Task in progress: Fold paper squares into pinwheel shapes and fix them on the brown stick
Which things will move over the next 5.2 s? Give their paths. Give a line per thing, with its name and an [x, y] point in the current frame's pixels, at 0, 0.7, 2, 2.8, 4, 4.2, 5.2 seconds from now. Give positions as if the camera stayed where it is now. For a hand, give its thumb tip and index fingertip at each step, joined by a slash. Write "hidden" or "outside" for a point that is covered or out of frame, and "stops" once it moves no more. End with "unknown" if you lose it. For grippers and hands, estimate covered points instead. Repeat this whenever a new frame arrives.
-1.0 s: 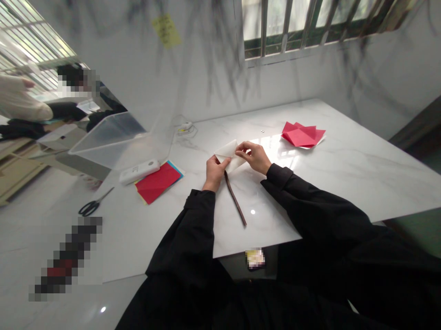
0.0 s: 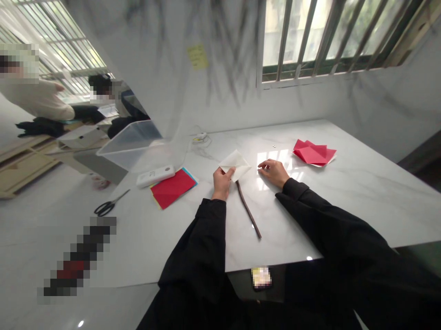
white paper square: [236, 166] [236, 164] [249, 159] [247, 158] [239, 173] [204, 162] hidden
left hand: [236, 167]/[232, 164] [233, 162]/[233, 164] [237, 164]/[235, 165] [234, 163]/[232, 170] [229, 164]/[228, 164] [193, 159]/[189, 151] unknown
right hand: [261, 170]/[259, 168] [265, 160]/[263, 158] [260, 165]/[266, 157] [261, 161]/[258, 154] [254, 168]/[251, 160] [254, 167]/[252, 163] [253, 175]/[249, 172]

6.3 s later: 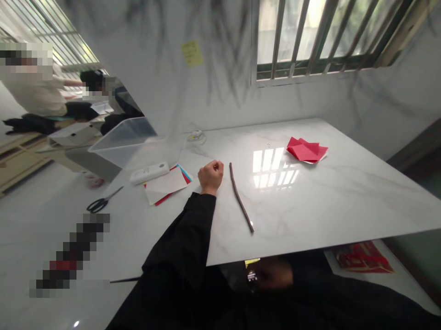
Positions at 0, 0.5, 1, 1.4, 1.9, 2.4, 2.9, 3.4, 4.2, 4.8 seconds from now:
red paper square: [306, 150] [306, 150] [306, 150] [306, 148] [305, 148] [303, 149] [305, 130] [235, 154] [237, 157] [236, 163]
left hand: [219, 162]/[220, 171] [208, 161]/[210, 171] [208, 162]/[209, 172] [211, 162]/[210, 172] [212, 161]/[210, 172] [211, 162]/[210, 172] [227, 160]/[228, 168] [227, 163]/[224, 162] [224, 162]/[218, 157] [227, 163]/[219, 159]

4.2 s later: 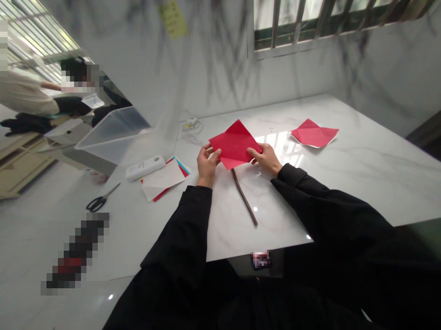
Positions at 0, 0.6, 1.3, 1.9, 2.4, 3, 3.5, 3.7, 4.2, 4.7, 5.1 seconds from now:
red paper square: [235, 145] [235, 151] [234, 152] [237, 156] [239, 158] [239, 159] [242, 161] [245, 149] [248, 144] [241, 151] [235, 150]
left hand: [221, 151]/[214, 146] [225, 152]/[216, 148] [227, 151]/[219, 142] [234, 154]/[229, 151] [238, 156]/[234, 150] [238, 158]/[235, 150] [240, 158]/[237, 152] [230, 153]/[230, 146] [243, 163]/[241, 160] [243, 160]/[220, 136] [236, 155]/[231, 148]
right hand: [247, 148]/[247, 153] [247, 152]/[245, 152] [257, 135]/[251, 150] [242, 159]/[241, 161] [242, 157]/[241, 159] [242, 158]/[240, 161] [242, 160]/[243, 162] [245, 149]/[245, 152] [246, 146]/[246, 148] [240, 156]/[240, 157] [241, 154]/[240, 158]

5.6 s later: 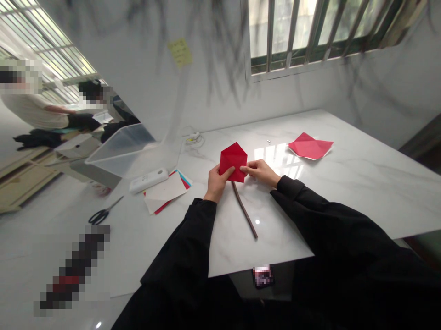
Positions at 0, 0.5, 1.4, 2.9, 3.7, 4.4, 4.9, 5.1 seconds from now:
left hand: [235, 166]/[232, 163] [232, 164]/[230, 162] [236, 167]/[235, 164] [232, 168]/[222, 161] [232, 168]/[226, 165] [232, 166]/[234, 169] stops
right hand: [239, 168]/[245, 176] [240, 175]/[239, 177] [239, 174]/[237, 175] [253, 151]/[244, 164] [245, 165]/[242, 170] [241, 167]/[239, 171] stops

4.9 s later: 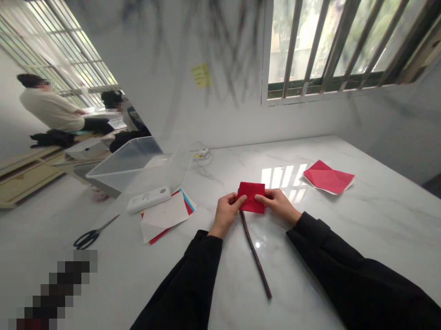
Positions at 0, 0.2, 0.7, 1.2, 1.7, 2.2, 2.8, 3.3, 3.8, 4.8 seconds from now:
red paper square: [252, 197] [251, 197] [251, 196] [254, 197] [259, 190] [260, 188] [253, 203] [254, 199] stops
right hand: [255, 197]/[250, 196] [255, 197]/[250, 196] [256, 195]/[252, 195] [254, 198]/[252, 198] [259, 191]/[257, 191] [260, 190]/[258, 190] [254, 205]/[252, 205] [255, 202]/[253, 201] stops

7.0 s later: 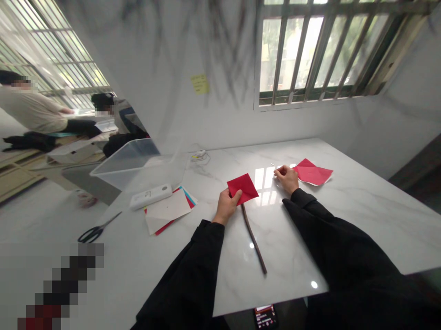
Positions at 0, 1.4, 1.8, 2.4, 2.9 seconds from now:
left hand: [244, 189]/[242, 189] [251, 193]/[250, 192] stops
right hand: [276, 171]/[277, 172] [253, 194]/[252, 195] [253, 194]/[252, 195] [252, 194]/[253, 192] [253, 193]/[254, 191]

